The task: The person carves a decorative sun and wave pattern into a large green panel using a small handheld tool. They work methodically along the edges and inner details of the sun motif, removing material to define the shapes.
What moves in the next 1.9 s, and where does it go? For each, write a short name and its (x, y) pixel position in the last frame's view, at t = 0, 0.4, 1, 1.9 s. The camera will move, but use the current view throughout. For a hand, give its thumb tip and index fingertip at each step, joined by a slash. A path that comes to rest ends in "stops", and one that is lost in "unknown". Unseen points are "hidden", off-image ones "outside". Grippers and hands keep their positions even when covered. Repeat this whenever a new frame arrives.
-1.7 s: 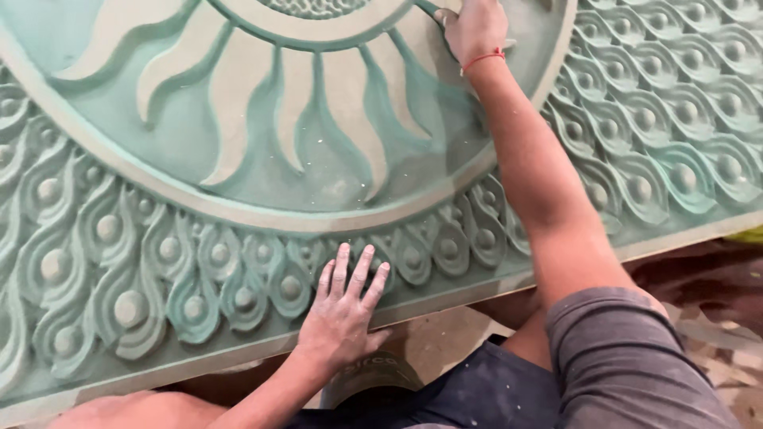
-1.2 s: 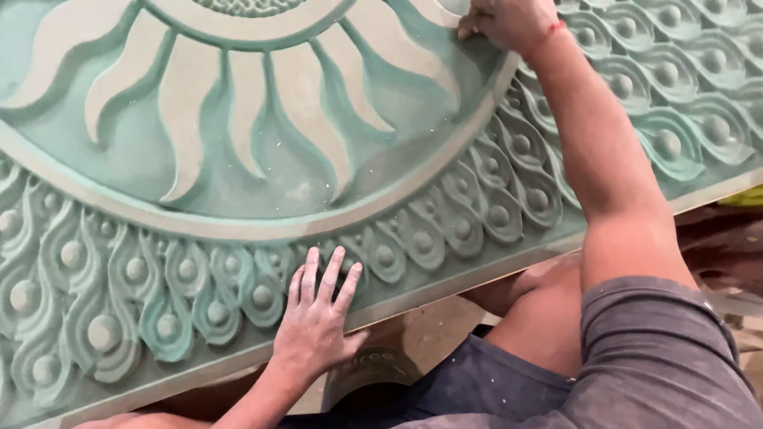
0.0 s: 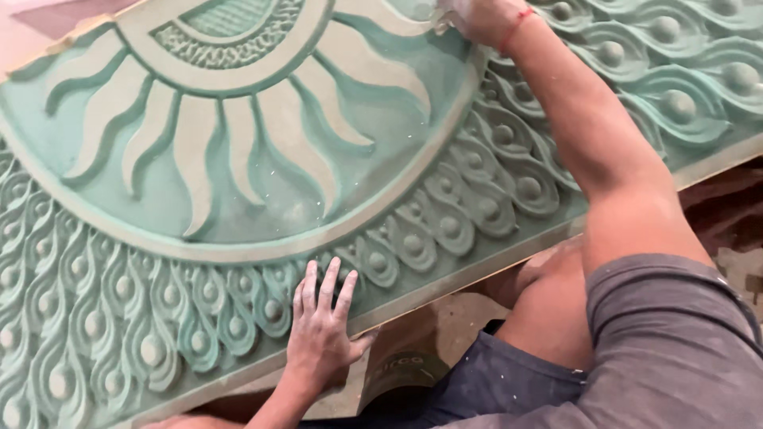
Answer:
small folded piece of sandpaper: (442, 19) (449, 14) (397, 36) (435, 34)
right hand: (440, 18)/(444, 14) (456, 7)/(460, 7) (406, 37)/(407, 29) (434, 40)/(448, 27)

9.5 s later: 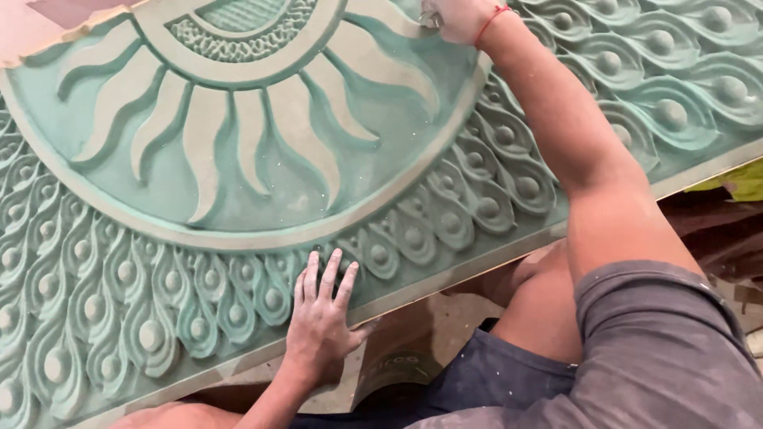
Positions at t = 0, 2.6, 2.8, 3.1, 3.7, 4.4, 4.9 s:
small folded piece of sandpaper: (429, 17) hidden (453, 12) (432, 11) (458, 4) (427, 30) (438, 25)
left hand: (377, 321)/(353, 261) (379, 321)/(357, 263) (375, 325)/(355, 263) (375, 325)/(355, 263) (378, 320)/(357, 261) (380, 311)/(360, 252) (376, 303)/(353, 260)

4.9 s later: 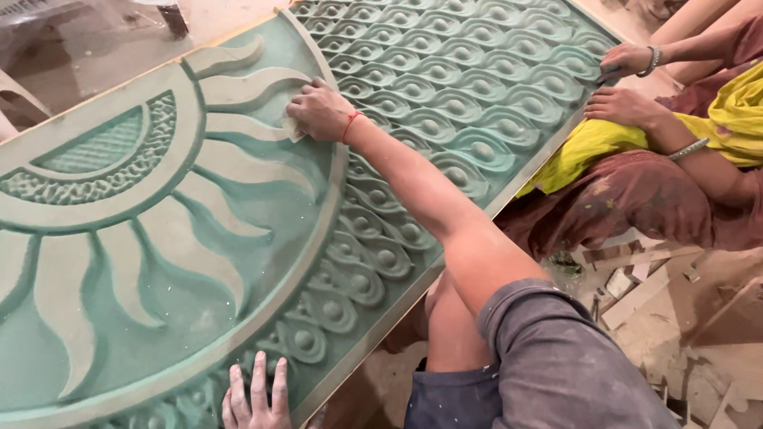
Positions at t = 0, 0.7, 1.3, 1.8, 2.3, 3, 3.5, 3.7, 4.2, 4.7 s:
small folded piece of sandpaper: (293, 127) (287, 137) (272, 139) (274, 139) (273, 135) stops
left hand: (317, 395)/(278, 359) (272, 374)/(278, 357) (274, 360)/(278, 349) (270, 375)/(275, 356) (271, 368)/(276, 351) (277, 364)/(279, 342) stops
right hand: (301, 129)/(298, 119) (290, 142)/(284, 129) (276, 148)/(269, 130) (274, 146)/(273, 128) (274, 144)/(275, 126) (274, 140)/(273, 120) stops

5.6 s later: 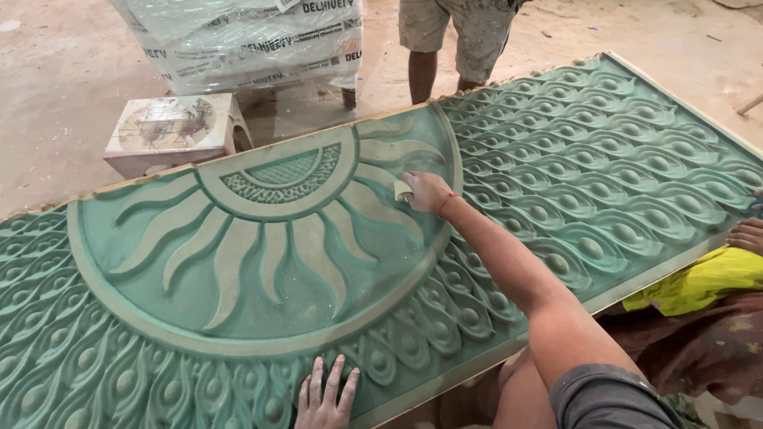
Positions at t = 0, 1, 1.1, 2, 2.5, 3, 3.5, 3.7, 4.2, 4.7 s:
small folded piece of sandpaper: (402, 189) (403, 189) (402, 189) (402, 188) (409, 191) (414, 197) (372, 177) (389, 183) (403, 193) (371, 177)
left hand: (346, 390)/(353, 366) (378, 418)/(353, 367) (378, 417)/(353, 366) (372, 411)/(355, 367) (379, 420)/(359, 366) outside/(360, 381) outside/(364, 383) stops
right hand: (399, 198)/(403, 181) (400, 197)/(402, 179) (400, 197)/(402, 179) (400, 197)/(403, 179) (408, 196)/(412, 181) (412, 202)/(420, 196) (373, 180)/(377, 176) (386, 184)/(392, 181) (398, 196)/(402, 191) (373, 182)/(376, 173)

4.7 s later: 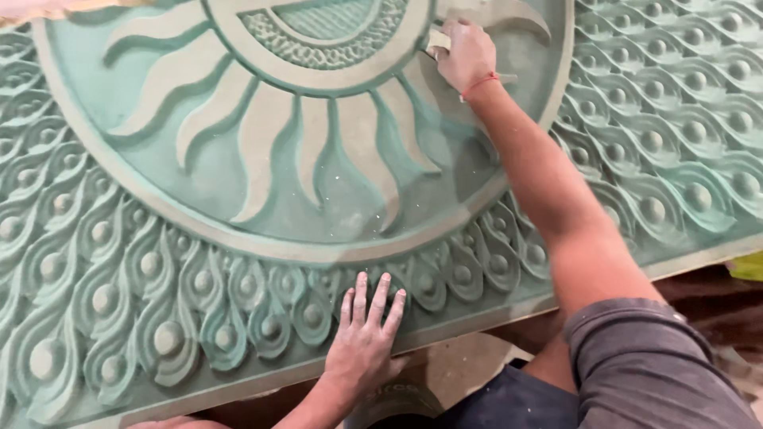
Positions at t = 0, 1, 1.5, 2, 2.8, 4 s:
small folded piece of sandpaper: (438, 42) (505, 44) (498, 56) (492, 67) hidden (497, 81)
right hand: (438, 49)/(445, 36) (509, 53)/(505, 54) unknown

